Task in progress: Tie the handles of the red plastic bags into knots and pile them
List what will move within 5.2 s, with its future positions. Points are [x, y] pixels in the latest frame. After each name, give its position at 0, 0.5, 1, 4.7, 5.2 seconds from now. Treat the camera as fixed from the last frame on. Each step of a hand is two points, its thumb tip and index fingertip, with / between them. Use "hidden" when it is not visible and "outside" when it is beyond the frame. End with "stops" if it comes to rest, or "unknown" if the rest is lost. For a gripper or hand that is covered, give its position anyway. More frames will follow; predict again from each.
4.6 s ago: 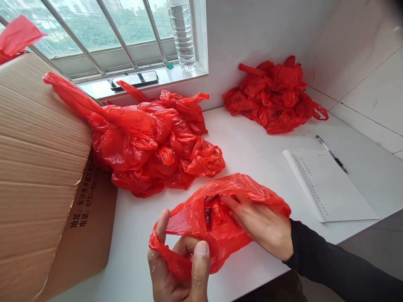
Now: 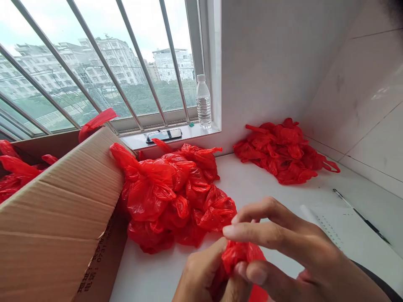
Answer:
red plastic bag: [244, 264] [238, 265] [233, 264] [231, 243] [250, 264]
right hand: [244, 269]/[226, 239] [240, 233]/[239, 242] [226, 267]/[216, 205] [277, 197]/[269, 192] [262, 232]/[262, 224]

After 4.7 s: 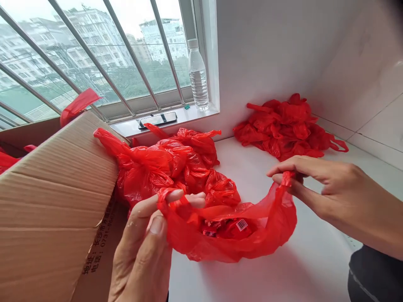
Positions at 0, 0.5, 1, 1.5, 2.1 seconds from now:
red plastic bag: [228, 232] [249, 259] [232, 274] [220, 252] [226, 256]
right hand: [280, 180]/[271, 175] [264, 222]/[265, 213] [234, 234]/[229, 229] [223, 264]/[208, 209] [223, 219]/[221, 227]

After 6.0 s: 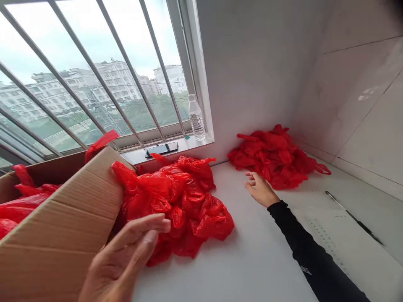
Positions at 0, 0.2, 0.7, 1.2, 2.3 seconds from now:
red plastic bag: [238, 159] [238, 159] [236, 159] [234, 177] outside
left hand: [149, 232]/[152, 216] [194, 248]/[203, 236] [193, 249]/[203, 236] [205, 253]/[219, 240] outside/[211, 271]
right hand: [243, 179]/[245, 175] [250, 176]/[252, 171] [236, 162]/[238, 157] [248, 166]/[247, 156] outside

